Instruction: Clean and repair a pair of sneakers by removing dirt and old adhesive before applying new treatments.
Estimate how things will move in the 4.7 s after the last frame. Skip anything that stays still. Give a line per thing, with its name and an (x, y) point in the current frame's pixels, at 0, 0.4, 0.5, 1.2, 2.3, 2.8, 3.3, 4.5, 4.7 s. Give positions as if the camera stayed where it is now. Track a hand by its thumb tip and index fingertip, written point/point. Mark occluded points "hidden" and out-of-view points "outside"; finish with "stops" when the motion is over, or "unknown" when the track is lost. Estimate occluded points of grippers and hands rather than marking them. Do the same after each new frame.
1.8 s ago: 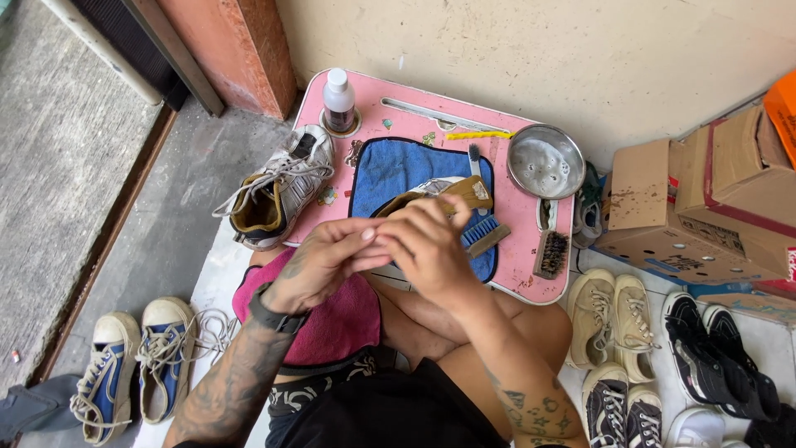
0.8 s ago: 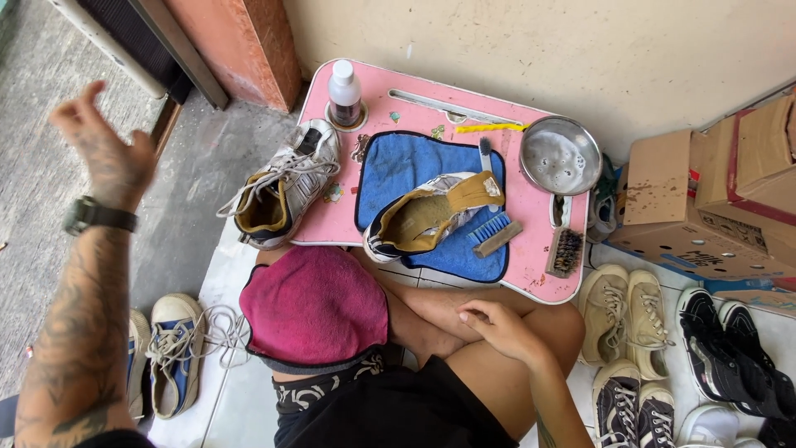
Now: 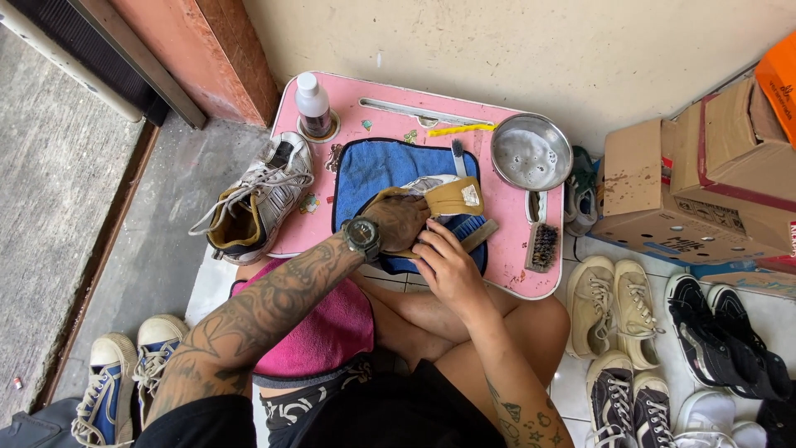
unlaced white sneaker with tan lining: (429, 205) (430, 206) (429, 206) (397, 180) (381, 173) (387, 178) (407, 176) (407, 164) (406, 162)
blue towel with black trim: (404, 189) (404, 189) (404, 189) (404, 189) (403, 214) (401, 216) (410, 222) stops
left hand: (427, 224)/(438, 221) (422, 212)/(417, 217) (418, 222)/(405, 228) (390, 174)/(373, 185) (356, 256)/(356, 256) (351, 201)/(359, 203) (386, 151)/(379, 149) (413, 173)/(391, 124) (412, 174)/(391, 123)
right hand: (412, 257)/(413, 250) (410, 248)/(414, 240) (409, 248)/(414, 240) (421, 239)/(418, 239) (391, 238)/(392, 219) (396, 234)/(409, 223) (382, 241)/(386, 230) (465, 177)/(473, 165) (472, 180)/(477, 172)

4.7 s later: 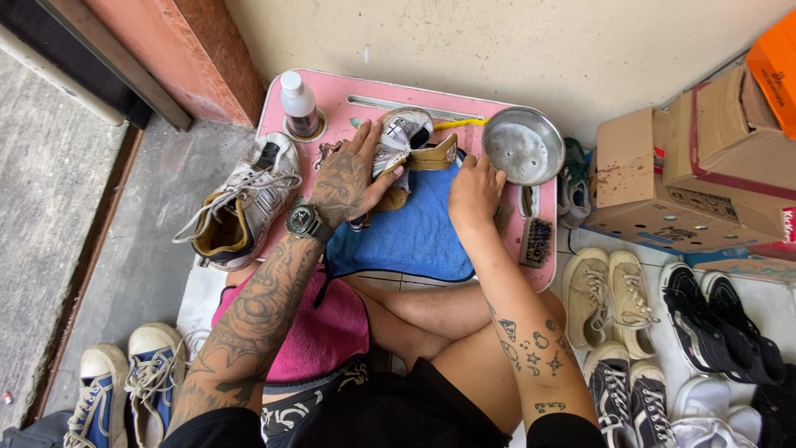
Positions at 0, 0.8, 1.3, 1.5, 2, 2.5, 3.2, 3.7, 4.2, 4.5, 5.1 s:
gray long-handled brush: (463, 158) (523, 159) (481, 163) (404, 202) (391, 200) (398, 202) (366, 231) (377, 223) (392, 202) (366, 229) (400, 206)
left hand: (404, 170)/(380, 118) (401, 173)/(382, 119) (408, 177)/(384, 118) (406, 174)/(384, 118) (406, 165)/(391, 118) stops
right hand: (465, 174)/(470, 166) (535, 165)/(533, 163) (500, 181)/(499, 170) (421, 219)/(416, 196) (392, 217)/(384, 201) (406, 220)/(401, 205) (369, 247)/(363, 225) (382, 244)/(375, 222) (395, 222)/(388, 202) (366, 245)/(360, 224) (407, 233)/(404, 208)

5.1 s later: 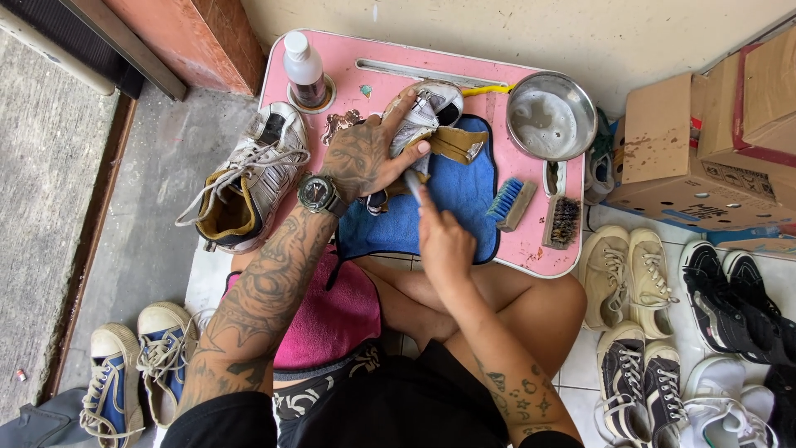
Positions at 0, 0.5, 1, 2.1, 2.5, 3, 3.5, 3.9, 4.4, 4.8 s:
gray long-handled brush: (415, 187) (410, 194) (392, 215) (402, 217) (431, 174) (552, 115) (532, 136) (541, 114) (620, 81) (427, 193)
right hand: (423, 215)/(418, 188) (414, 223)/(410, 192) (398, 242)/(396, 212) (410, 248)/(406, 216) (438, 205)/(435, 177) (550, 121)/(552, 113) (542, 138)/(536, 137) (545, 118)/(540, 121) (628, 113)/(633, 86) (440, 211)/(436, 199)

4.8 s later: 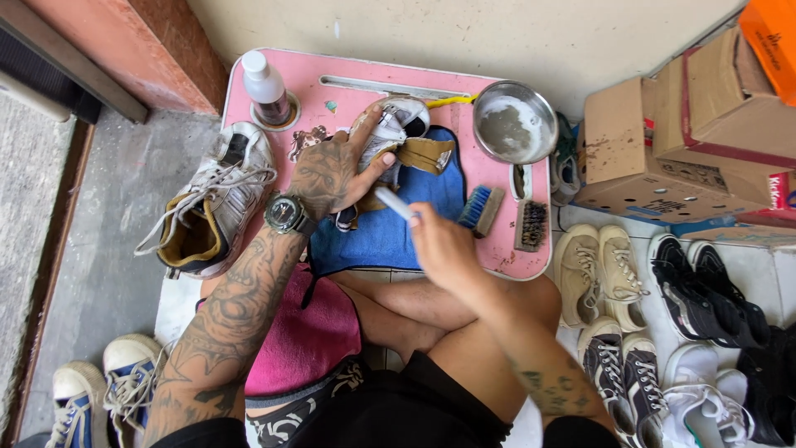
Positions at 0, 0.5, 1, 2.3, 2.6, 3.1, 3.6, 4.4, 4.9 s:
gray long-handled brush: (397, 205) (384, 190) (383, 198) (390, 194) (401, 188) (382, 209) (385, 190) (370, 239) (366, 213)
right hand: (411, 222)/(406, 210) (379, 204)/(373, 189) (383, 221)/(377, 196) (399, 222)/(397, 189) (410, 218)/(408, 190) (391, 241)/(386, 207) (384, 207)/(379, 189) (378, 249)/(369, 227) (367, 229)/(360, 214)

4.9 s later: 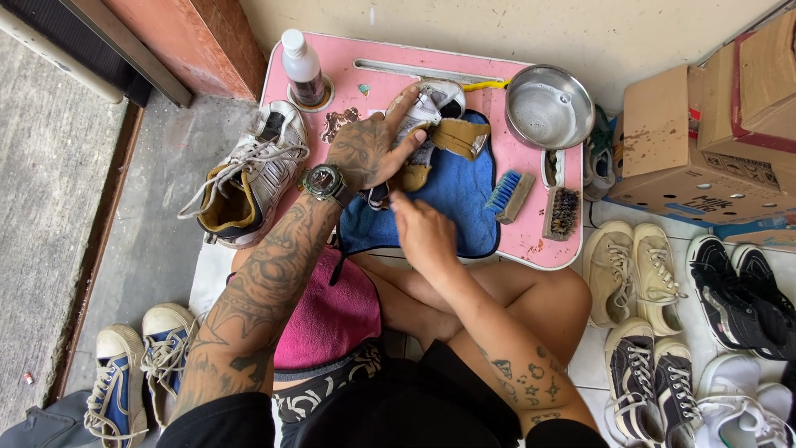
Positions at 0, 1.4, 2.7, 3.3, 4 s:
gray long-handled brush: (394, 194) (431, 177) (388, 211) (429, 182) (419, 184)
left hand: (424, 131)/(415, 85) (426, 140)/(419, 91) stops
right hand: (395, 210)/(389, 195) (439, 208)/(440, 180) (389, 233)/(383, 209) (436, 212)/(436, 183) (425, 212)/(426, 182)

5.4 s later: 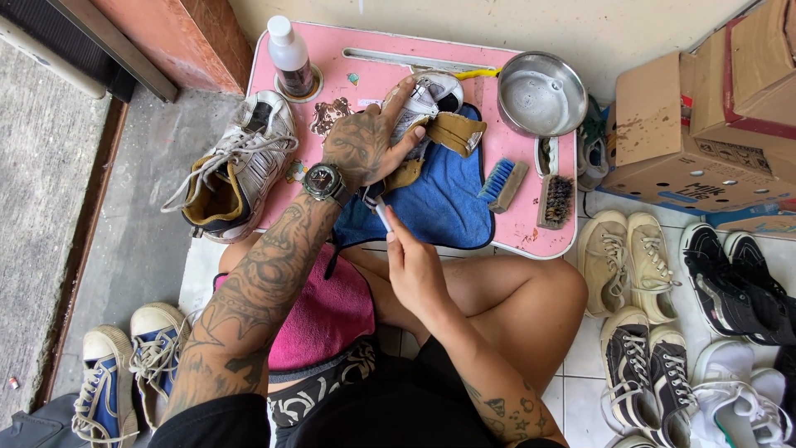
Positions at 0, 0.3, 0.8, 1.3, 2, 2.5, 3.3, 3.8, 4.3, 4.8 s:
unlaced white sneaker with tan lining: (414, 127) (413, 130) (412, 128) (412, 134) (423, 164) (423, 168) (420, 147) (420, 144) (423, 133) (434, 150)
gray long-handled brush: (384, 217) (423, 164) (419, 171) (465, 181) (503, 111) (478, 114) (540, 92) (569, 88) (441, 198) (430, 202)
left hand: (424, 127)/(410, 75) (423, 132)/(413, 80) (422, 128)/(410, 76) (407, 136)/(400, 77) (418, 205)/(381, 114) (445, 174)/(409, 122) (435, 119)/(439, 97) (434, 119)/(443, 100) (440, 100)/(440, 78) (455, 138)/(463, 92)
right hand: (392, 238)/(389, 207) (427, 187)/(430, 161) (423, 198)/(428, 166) (470, 205)/(475, 179) (420, 153)/(462, 97) (433, 170)/(435, 113) (541, 97)/(540, 91) (585, 101)/(577, 84) (459, 214)/(446, 190) (437, 208)/(423, 196)

